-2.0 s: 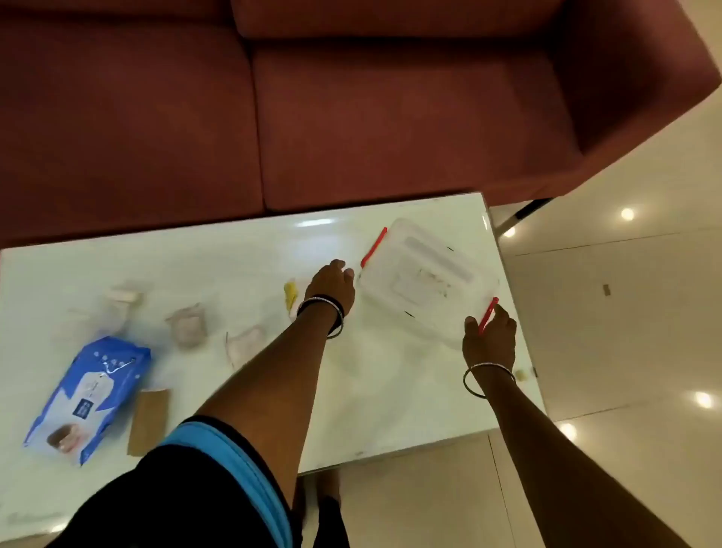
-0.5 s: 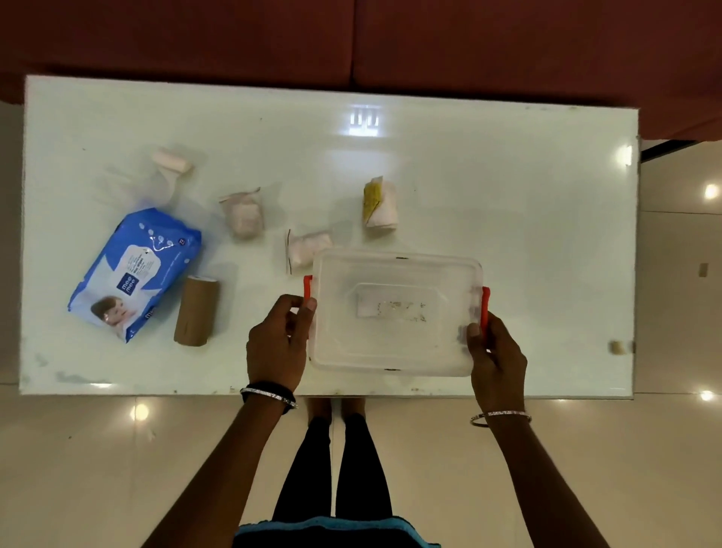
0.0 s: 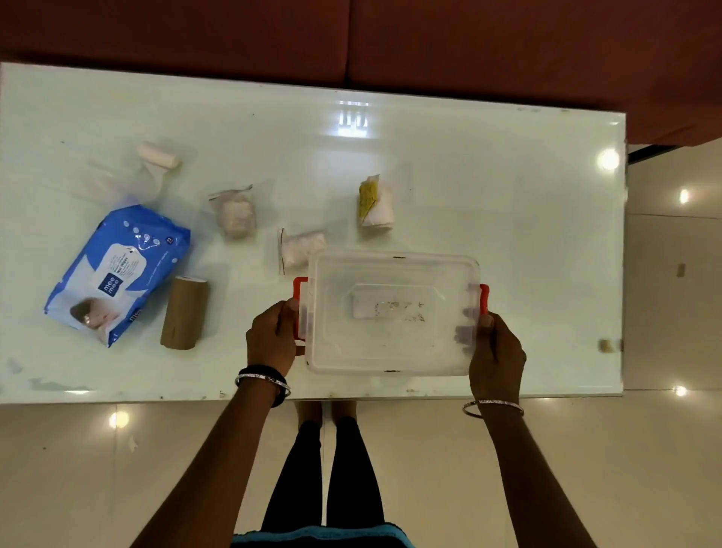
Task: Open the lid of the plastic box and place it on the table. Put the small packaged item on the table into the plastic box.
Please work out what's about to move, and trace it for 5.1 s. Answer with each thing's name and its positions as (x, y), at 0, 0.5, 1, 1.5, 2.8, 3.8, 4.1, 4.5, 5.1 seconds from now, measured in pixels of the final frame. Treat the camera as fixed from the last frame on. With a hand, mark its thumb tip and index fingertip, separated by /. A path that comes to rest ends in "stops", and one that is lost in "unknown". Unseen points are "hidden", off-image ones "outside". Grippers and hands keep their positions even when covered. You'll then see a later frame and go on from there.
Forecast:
clear plastic lid: (394, 312) (394, 314) (393, 314) (394, 315) (512, 280) (510, 268) stops
white roll with yellow label: (376, 203) (376, 203) (376, 203) (376, 203) (376, 203) (371, 195) (379, 180) (405, 256) (344, 284)
white cotton in small zip bag: (301, 249) (301, 249) (301, 249) (301, 249) (301, 249) (305, 246) (307, 246) (309, 251) (301, 303)
left hand: (286, 303)/(300, 300) (298, 305)/(313, 303) (300, 303)/(315, 308) (298, 306)/(309, 315) (294, 307)/(309, 315) (295, 246)/(290, 234) (305, 257)/(293, 223) (310, 264)/(296, 242) (306, 307)/(293, 292)
right hand: (491, 316)/(470, 319) (489, 335)/(485, 322) (288, 340)/(302, 275) (285, 345)/(304, 286) (498, 356)/(514, 355) (352, 203)/(390, 200) (356, 190)/(389, 184) (379, 275)/(401, 254) (325, 291)/(353, 295)

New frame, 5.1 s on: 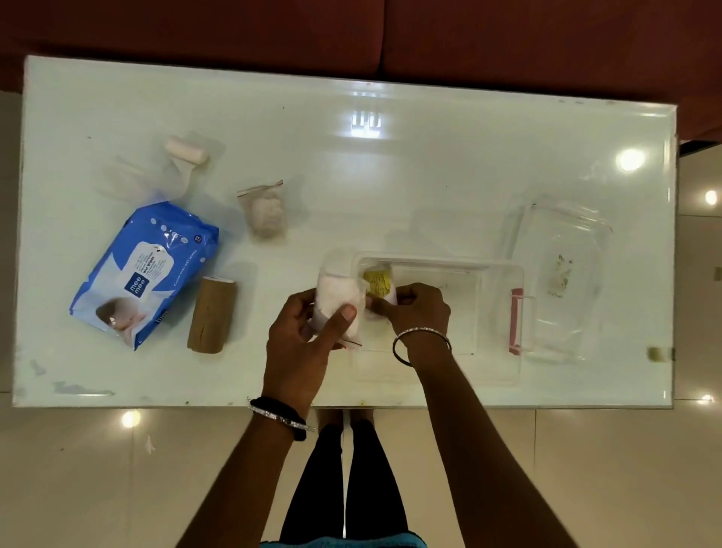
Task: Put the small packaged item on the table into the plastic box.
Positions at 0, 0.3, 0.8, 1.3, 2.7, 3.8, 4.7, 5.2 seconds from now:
white cotton in small zip bag: (340, 305) (344, 306) (394, 323) (420, 309) hidden (409, 293) stops
beige bandage in small zip bag: (264, 210) (264, 210) (264, 210) (264, 210) (264, 210) (437, 287) (451, 291) (449, 294)
brown paper-wrapped roll: (212, 315) (212, 315) (212, 315) (212, 315) (214, 301) (280, 313) (388, 323) (416, 350)
left hand: (350, 310)/(331, 293) (356, 308)/(333, 292) (400, 336)/(382, 302) (362, 331)/(352, 305) (230, 305)/(208, 306) (300, 319)/(283, 302) (408, 342)/(382, 311) (413, 363)/(392, 316)
right hand: (361, 293)/(387, 298) (359, 296)/(386, 299) (409, 324)/(407, 315) (438, 303)/(435, 298) (272, 200)/(270, 192) (420, 296)/(428, 281) (456, 290)/(475, 280) (423, 358)/(423, 339)

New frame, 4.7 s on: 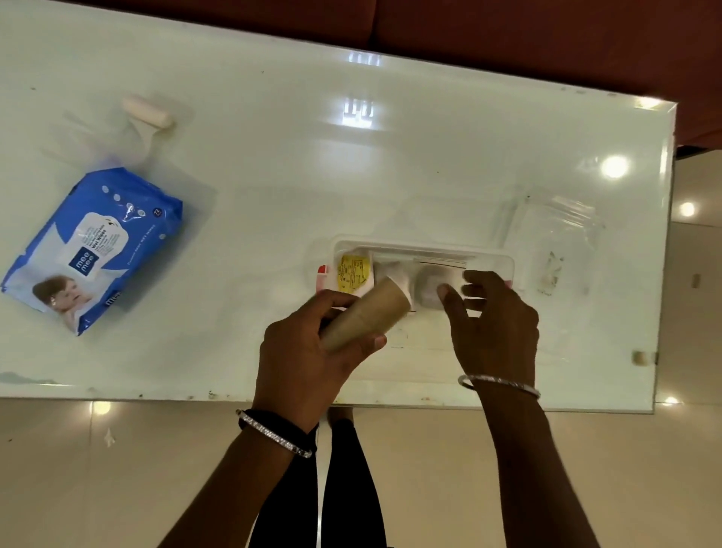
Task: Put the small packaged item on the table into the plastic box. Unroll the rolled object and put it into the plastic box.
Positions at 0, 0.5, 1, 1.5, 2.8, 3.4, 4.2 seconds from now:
brown paper-wrapped roll: (367, 316) (397, 347) (371, 334) stops
white gauze roll: (148, 112) (148, 112) (148, 112) (148, 112) (147, 115) (260, 114) (313, 141)
left hand: (388, 338)/(361, 302) (393, 362)/(372, 308) (328, 346)/(313, 312) (255, 323)/(258, 306) (79, 144)/(84, 135) (174, 124)/(169, 99) (289, 189)/(293, 166)
right hand: (444, 283)/(465, 273) (404, 356)/(405, 335) (383, 336)/(395, 321) (394, 262)/(408, 275) (145, 125)/(163, 115) (262, 134)/(268, 119) (329, 152)/(320, 131)

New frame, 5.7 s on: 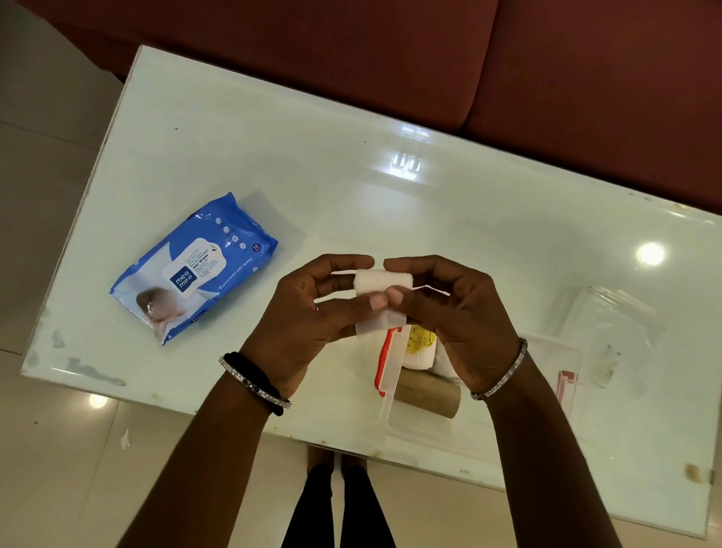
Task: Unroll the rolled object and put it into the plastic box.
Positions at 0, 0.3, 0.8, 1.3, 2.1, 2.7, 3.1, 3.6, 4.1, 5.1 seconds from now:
white gauze roll: (382, 285) (381, 293) (385, 304) (381, 312) (381, 328) (379, 326) (377, 331) (380, 336) (380, 337) (499, 396)
left hand: (377, 300)/(375, 263) (369, 297)/(372, 277) (368, 296)/(373, 279) (379, 320)/(375, 296) (376, 333)/(372, 307) (370, 332)/(369, 312) (365, 330)/(370, 314) (373, 334)/(375, 316) (372, 347)/(372, 319) (415, 373)/(413, 348)
right hand: (397, 294)/(390, 267) (393, 312)/(390, 273) (398, 310)/(393, 286) (399, 309)/(387, 293) (398, 326)/(384, 316) (410, 315)/(386, 309) (396, 341)/(389, 313) (398, 337)/(392, 318) (402, 333)/(388, 325) (485, 413)/(488, 381)

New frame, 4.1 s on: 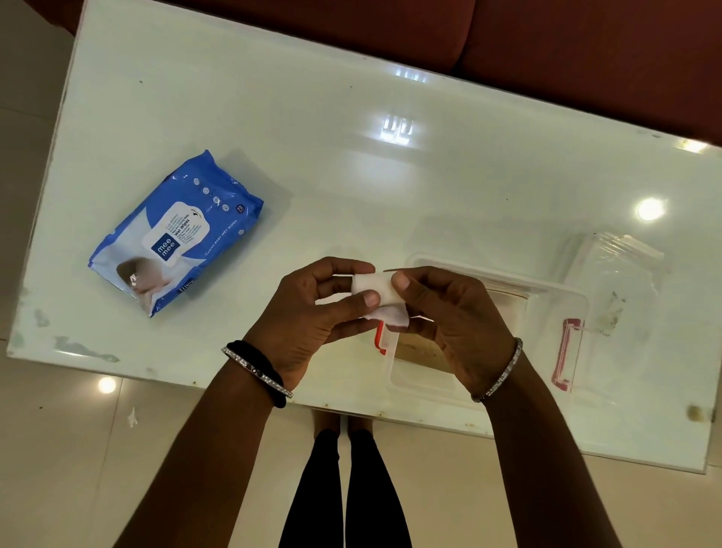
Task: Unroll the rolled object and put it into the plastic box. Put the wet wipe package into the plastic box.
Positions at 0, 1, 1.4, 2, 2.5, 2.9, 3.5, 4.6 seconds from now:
white gauze roll: (379, 289) (505, 344) (483, 359) (473, 357) (473, 357) hidden hidden hidden
blue wet wipe package: (176, 233) (176, 233) (176, 233) (176, 233) (176, 233) (174, 237) (195, 242) (488, 344)
left hand: (372, 299)/(370, 272) (418, 325)/(415, 300) (410, 327)/(414, 301) (363, 314)/(369, 306) (178, 301)/(171, 287) (116, 278)/(122, 284) (138, 283)/(146, 284) (417, 313)/(417, 286)
right hand: (403, 283)/(388, 277) (491, 362)/(494, 331) (470, 362)/(488, 361) (500, 326)/(492, 326) (267, 242)/(277, 229) (230, 170)/(238, 199) (258, 185)/(259, 203) (566, 350)/(556, 342)

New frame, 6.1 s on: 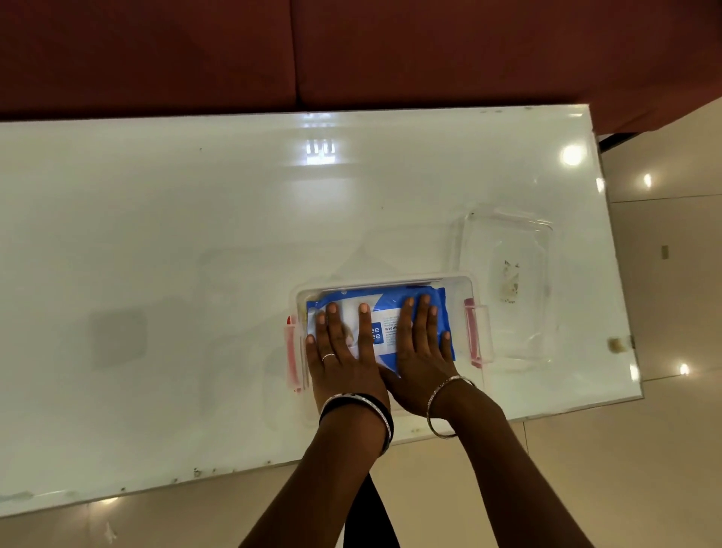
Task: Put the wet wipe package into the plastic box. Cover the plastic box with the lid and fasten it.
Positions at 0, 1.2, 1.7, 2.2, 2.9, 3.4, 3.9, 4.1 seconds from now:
clear plastic lid: (509, 285) (520, 287) (592, 254) (443, 326) (391, 347) stops
left hand: (382, 359)/(356, 300) (526, 219)/(513, 191) (548, 143)/(559, 156) (358, 317)/(354, 248) (304, 351)/(285, 302) (312, 355)/(300, 330) (306, 352)/(288, 348) (303, 351)/(273, 335)
right hand: (365, 357)/(411, 296) (523, 356)/(519, 360) (666, 357)/(627, 343) (546, 326)/(560, 309) (477, 329)/(498, 307) (473, 332)/(493, 307) stops

